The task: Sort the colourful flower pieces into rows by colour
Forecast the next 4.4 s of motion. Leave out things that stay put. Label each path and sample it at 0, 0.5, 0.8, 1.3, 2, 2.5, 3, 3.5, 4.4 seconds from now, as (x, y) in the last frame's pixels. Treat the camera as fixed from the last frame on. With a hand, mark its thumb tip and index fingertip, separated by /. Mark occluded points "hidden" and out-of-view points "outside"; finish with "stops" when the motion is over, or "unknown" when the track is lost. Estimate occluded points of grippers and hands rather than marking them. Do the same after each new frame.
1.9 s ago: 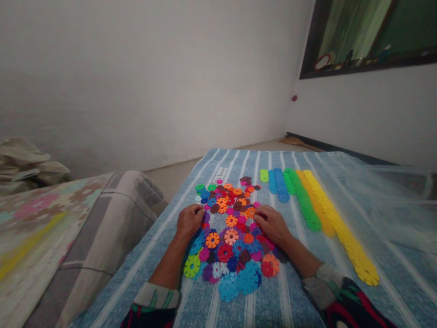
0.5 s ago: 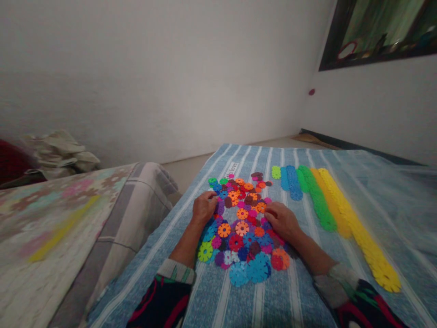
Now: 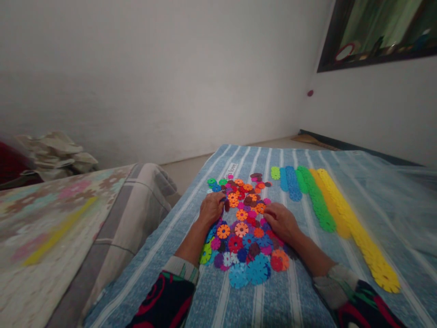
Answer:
small blue flower piece: hidden (221, 196) (246, 205) (258, 212) (296, 193) (293, 190) (293, 189) (297, 196) (297, 196)
left hand: (221, 203)/(228, 199) (222, 200)/(223, 197) (242, 208)/(244, 206) (251, 213)/(252, 212) (246, 211)/(249, 212) (247, 213)/(250, 215) (246, 213)/(249, 217) (243, 213)/(244, 215) (248, 242)/(248, 237)
right hand: (266, 214)/(265, 218) (266, 212)/(264, 217) (258, 212)/(254, 208) (261, 211)/(257, 214) (299, 191)/(298, 194) (289, 195)/(294, 190) (290, 193)/(294, 188) (273, 217)/(270, 214) (261, 239)/(266, 231)

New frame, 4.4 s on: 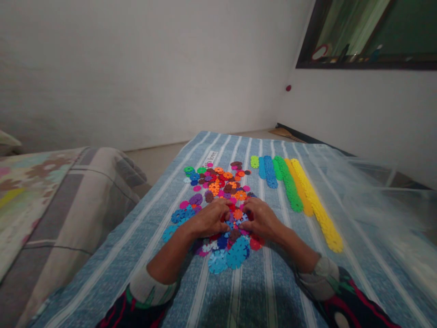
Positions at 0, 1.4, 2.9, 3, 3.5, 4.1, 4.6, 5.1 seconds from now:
small blue flower piece: hidden (239, 215) (273, 182) stops
left hand: (226, 229)/(226, 225) (223, 224)/(225, 217) (236, 208)/(236, 212) (236, 209)/(236, 212) (233, 206)/(233, 211) (227, 204)/(228, 207) (234, 225)/(235, 227) (234, 226)/(230, 230)
right hand: (239, 225)/(244, 218) (242, 215)/(244, 217) (276, 181)/(272, 179) (276, 182)/(271, 180) (276, 183)/(272, 179) (276, 186)/(271, 181) (249, 230)/(246, 228) (246, 225)/(246, 225)

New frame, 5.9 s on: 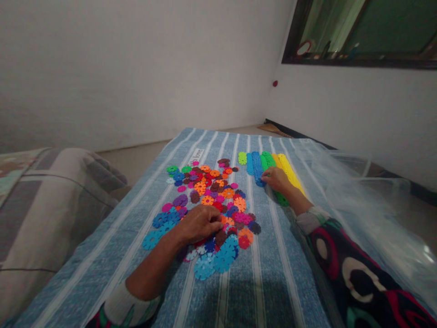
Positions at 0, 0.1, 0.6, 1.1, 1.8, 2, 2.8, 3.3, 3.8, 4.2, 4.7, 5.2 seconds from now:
left hand: (219, 225)/(216, 231) (219, 225)/(216, 231) (220, 227)/(216, 234) (220, 228)/(219, 227) (210, 216)/(209, 215) (205, 212)/(205, 211) (180, 207)/(181, 205) (169, 213)/(166, 214) (178, 220)/(173, 220) (183, 222)/(179, 222) (183, 221)/(181, 221) (183, 216)/(182, 217)
right hand: (263, 178)/(262, 179) (263, 178)/(261, 180) (257, 186)/(255, 184) (231, 227)/(233, 220) (234, 216)/(236, 216) (235, 214)/(235, 214) (218, 232)/(218, 232) (200, 241)/(197, 233) (203, 236)/(202, 233) (212, 224)/(213, 223) (216, 220)/(216, 220) (217, 218)/(218, 220)

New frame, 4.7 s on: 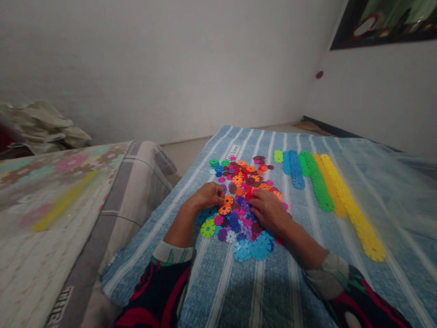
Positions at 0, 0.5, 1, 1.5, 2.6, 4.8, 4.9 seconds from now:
left hand: (223, 203)/(221, 204) (222, 200)/(221, 201) (216, 198)/(213, 198) (213, 205)/(209, 203) (217, 202)/(213, 203) unknown

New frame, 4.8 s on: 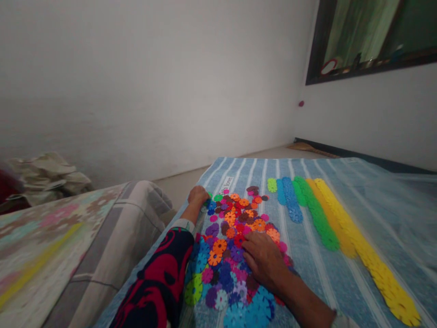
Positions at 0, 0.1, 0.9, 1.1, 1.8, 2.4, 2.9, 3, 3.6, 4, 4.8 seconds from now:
green flower piece: hidden (208, 196) (220, 196) (219, 196) (239, 218) (267, 240) (333, 237) (333, 236) (330, 236) stops
right hand: (245, 253)/(245, 256) (245, 253)/(245, 255) (245, 253)/(245, 255) (244, 252)/(245, 254) (248, 234)/(247, 223) (273, 242)/(265, 241) (344, 240)/(327, 235) (345, 241)/(327, 235) (336, 237)/(327, 234) (369, 245)/(361, 231) unknown

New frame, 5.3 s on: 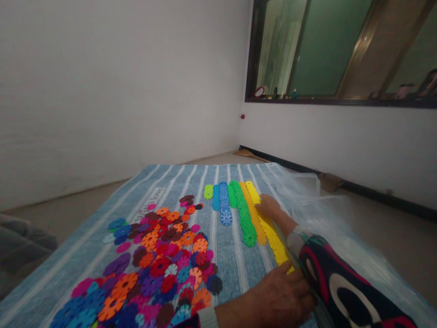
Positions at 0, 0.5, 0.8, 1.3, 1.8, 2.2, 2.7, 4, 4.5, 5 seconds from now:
bunch of overlapping yellow flower pieces: (270, 232) (265, 229) (265, 228) (265, 226) (265, 224) (265, 223) (265, 221) (265, 219) (263, 213) (262, 212)
left hand: (314, 313)/(311, 300) (304, 297)/(305, 291) (301, 294)/(304, 288) (302, 286)/(307, 281) (300, 283)/(305, 279) (299, 281)/(302, 279) (296, 279)/(297, 274) (294, 276)/(298, 274) (294, 277)/(295, 275) (295, 276)/(299, 274)
right hand: (258, 205)/(259, 200) (256, 204)/(259, 202) (257, 203)/(259, 203) (256, 202)/(259, 202) (256, 202)/(258, 201) (256, 201)/(259, 200) (263, 211)/(267, 206) (261, 212)/(264, 209) (265, 223)/(266, 213) (266, 222)/(266, 217)

